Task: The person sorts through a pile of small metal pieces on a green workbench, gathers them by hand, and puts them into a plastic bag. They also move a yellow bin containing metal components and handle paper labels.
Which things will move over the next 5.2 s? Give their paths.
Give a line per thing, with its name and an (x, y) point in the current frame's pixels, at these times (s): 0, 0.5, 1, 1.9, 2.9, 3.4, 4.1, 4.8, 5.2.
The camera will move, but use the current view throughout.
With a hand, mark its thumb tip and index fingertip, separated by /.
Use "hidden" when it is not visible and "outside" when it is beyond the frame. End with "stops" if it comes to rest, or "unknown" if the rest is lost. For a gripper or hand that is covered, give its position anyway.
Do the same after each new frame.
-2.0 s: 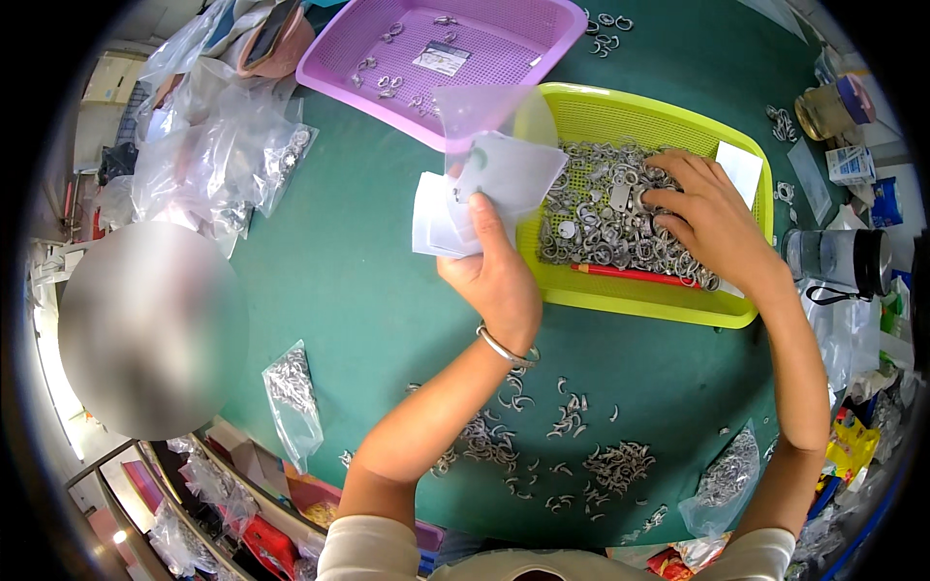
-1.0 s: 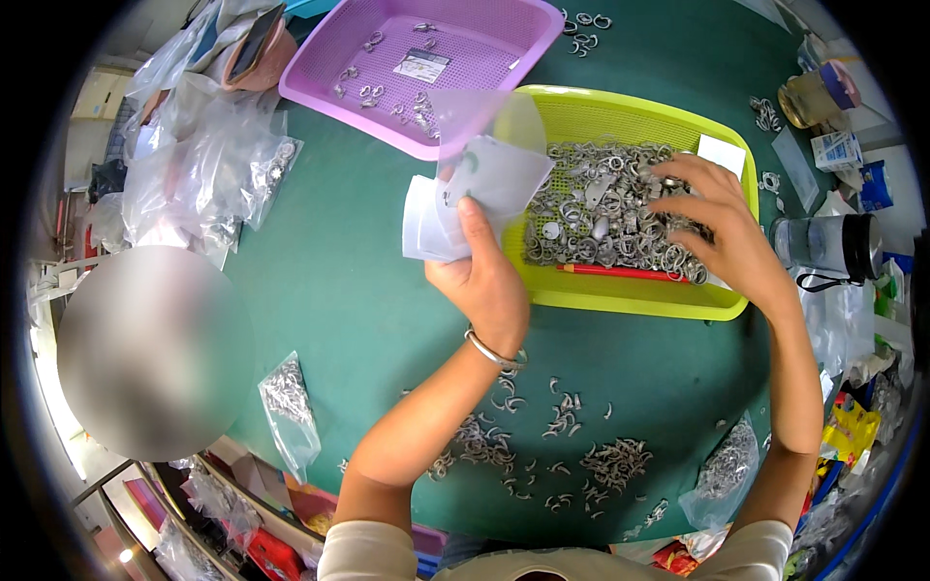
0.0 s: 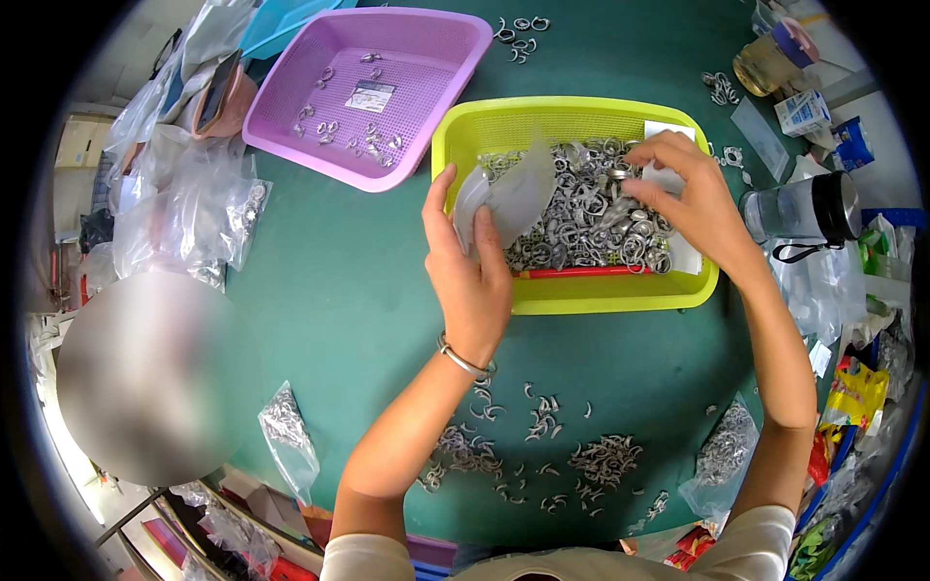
white paper label: (668, 145) (668, 145) (668, 145) (668, 145) (642, 177) (612, 198) (572, 219) (548, 236) (543, 234)
left hand: (485, 211)/(447, 169) (499, 220)/(461, 150) (518, 242)/(531, 214) (519, 247)/(543, 222) (522, 240)/(550, 215) (516, 239)/(544, 206) (511, 237)/(536, 210) stops
right hand: (628, 191)/(633, 163) (623, 225)/(641, 228) (636, 236)/(637, 208) (604, 254)/(597, 209) (652, 236)/(664, 182) (620, 239)/(632, 206) (607, 301)/(624, 254) (583, 254)/(616, 199) (547, 308)/(554, 270)

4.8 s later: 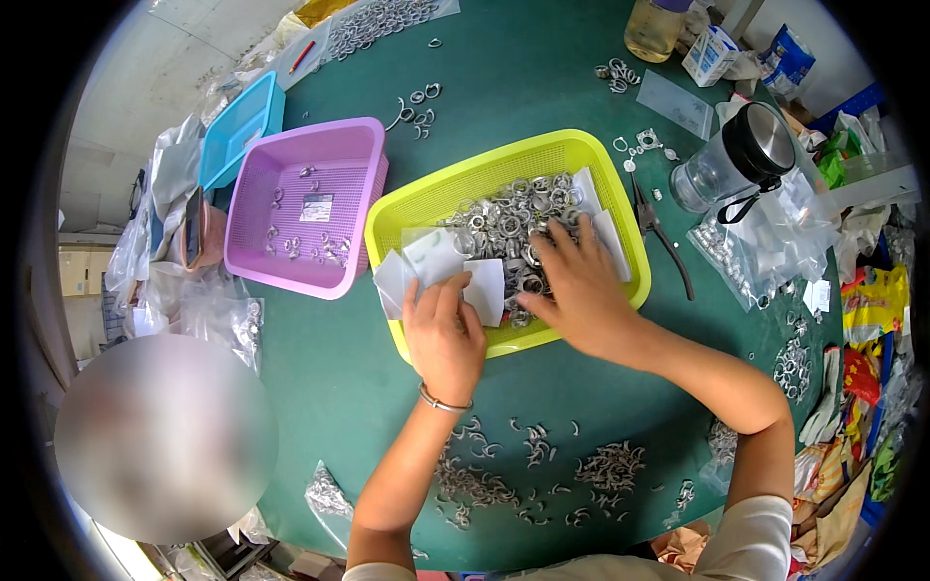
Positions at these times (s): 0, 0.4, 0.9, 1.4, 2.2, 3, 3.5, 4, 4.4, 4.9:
right hand: (522, 295)/(536, 235) (499, 353)/(499, 318) (509, 333)/(509, 298) (617, 234)/(602, 226) (601, 203)/(595, 207) (627, 271)/(620, 258) (609, 282)/(602, 262) (589, 246)/(576, 234) (577, 240)/(573, 232) (597, 234)/(590, 218)

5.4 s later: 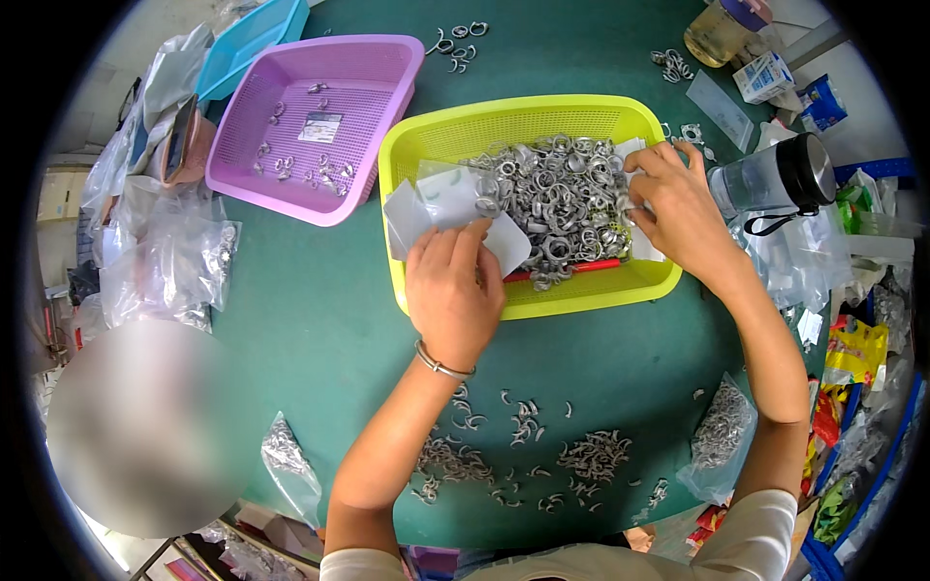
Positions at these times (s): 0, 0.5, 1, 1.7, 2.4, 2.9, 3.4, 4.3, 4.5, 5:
yellow plastic basket of metal rings: (529, 206) (529, 206) (534, 202) (558, 153) stops
bunch of empty plastic bags and paper slips: (439, 202) (438, 203) (442, 196) (466, 140) (471, 167) stops
white paper label: (507, 243) (505, 242) (508, 232) (544, 191) (529, 194) (529, 194) (529, 194) (529, 194) (529, 194) hidden
left hand: (473, 245)/(489, 224) (472, 243)/(485, 223) (478, 233)/(489, 210) (508, 165)/(518, 140) (440, 498)/(443, 486) (491, 538)/(489, 528) (499, 514)/(498, 509) (494, 510)/(495, 508) (480, 497)/(481, 496) (457, 500)/(458, 496)
right hand: (638, 207)/(634, 191) (665, 186)/(676, 163) (659, 199)/(661, 184) (674, 156)/(676, 149) (637, 271)/(637, 261) (592, 421)/(584, 407) (588, 447)/(597, 406) (525, 478)/(517, 441) (523, 501)/(506, 474) (533, 463)/(551, 439)

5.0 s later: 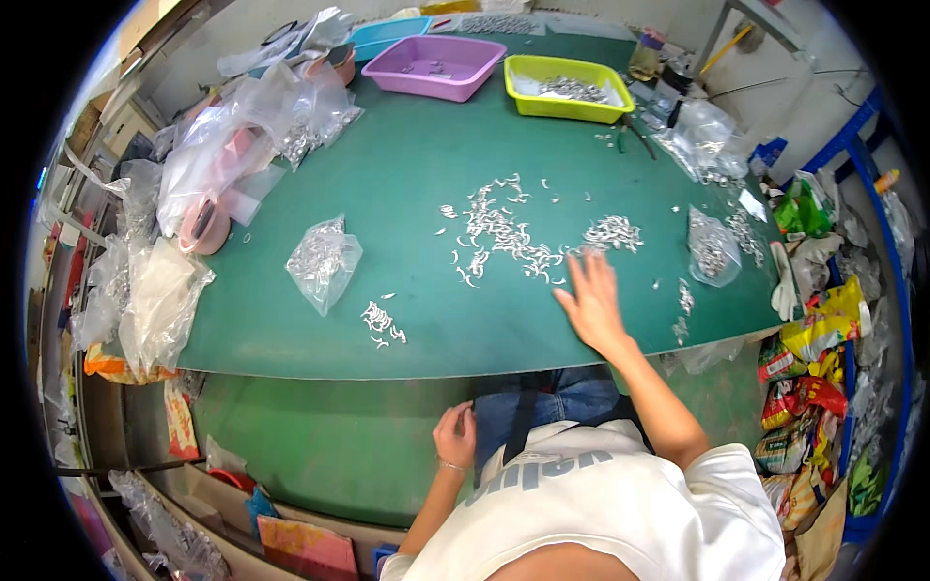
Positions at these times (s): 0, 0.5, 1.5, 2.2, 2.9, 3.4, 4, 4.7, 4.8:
handful of curved metal pieces: (684, 299) (682, 302) hidden (688, 318) (699, 271) (704, 267) (702, 272) (707, 260) (706, 258)
left hand: (468, 411)/(470, 403) (549, 353)/(552, 336) (647, 362)/(668, 362) (684, 300)/(700, 305) (686, 262)/(699, 256) (688, 262)/(703, 252) (685, 261)/(703, 256) (694, 258)/(698, 242) (700, 262)/(698, 239)
right hand: (560, 294)/(573, 258) (631, 296)/(640, 275) (660, 369)/(657, 346) (713, 278)/(733, 259) (716, 276)/(722, 260) (716, 274)/(720, 263) (719, 273)/(725, 259) (736, 281)/(735, 275) (735, 284)/(734, 278)

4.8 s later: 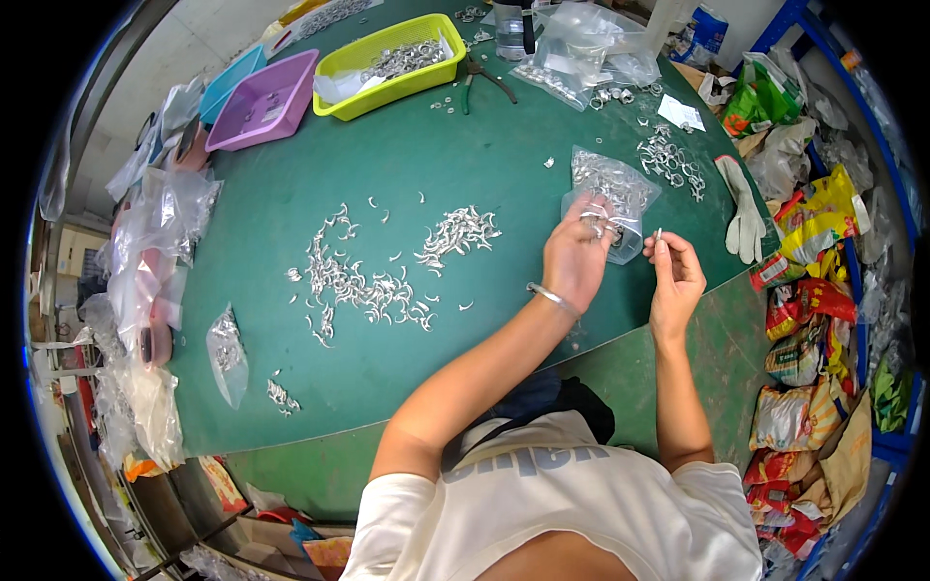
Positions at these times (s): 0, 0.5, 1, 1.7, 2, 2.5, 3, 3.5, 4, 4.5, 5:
handful of curved metal pieces: (282, 395) (282, 395) (282, 395) (300, 420) (308, 430) (322, 447) (241, 373) (264, 403) (262, 410) stops
left hand: (596, 227)/(594, 189) (611, 263)/(613, 233) (308, 399)/(287, 386) (333, 411)/(361, 403) (339, 416)/(345, 410) (311, 422)/(323, 422) (225, 369)/(228, 346) (249, 402)/(250, 367) (247, 408)/(250, 370) (246, 413)/(247, 371) (242, 417)/(246, 370)
right hand: (656, 243)/(653, 234) (636, 258)/(634, 247) (328, 365)/(328, 361) (307, 419)/(288, 404) (349, 461)/(321, 451) (267, 364)/(237, 351) (268, 358)/(270, 357) (291, 368)/(278, 366) (278, 393)/(261, 382) (278, 394)/(267, 387) (280, 397)/(267, 388)

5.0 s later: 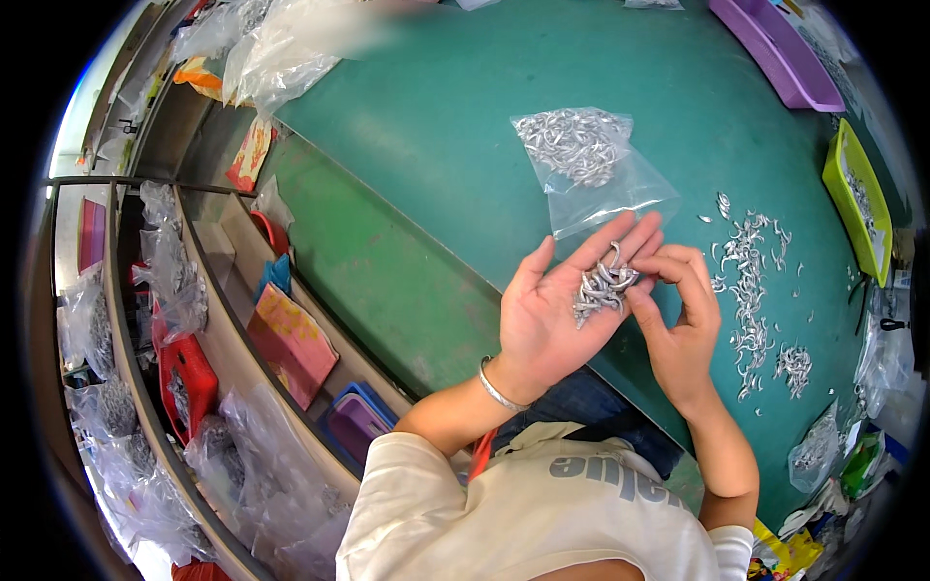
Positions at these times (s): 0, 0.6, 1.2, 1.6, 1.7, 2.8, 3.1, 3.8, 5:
handful of curved metal pieces: (603, 286) (609, 300) (609, 295) (609, 295) (611, 295) (616, 306) (616, 306) (622, 309) (630, 316)
left hand: (550, 235)/(629, 209) (563, 236)/(645, 227) (554, 235)/(640, 216) (551, 236)/(639, 220) (549, 235)/(640, 220) (563, 244)/(651, 234) (569, 244)/(654, 234) (571, 243)/(657, 229) (587, 244)/(668, 227)
right hand: (628, 292)/(638, 270) (636, 289)/(639, 263) (641, 319)/(652, 309) (692, 297)/(683, 296) (690, 299)/(684, 296) (641, 327)/(657, 285) (630, 327)/(639, 291) (629, 370)/(622, 350) (641, 356)/(647, 337)

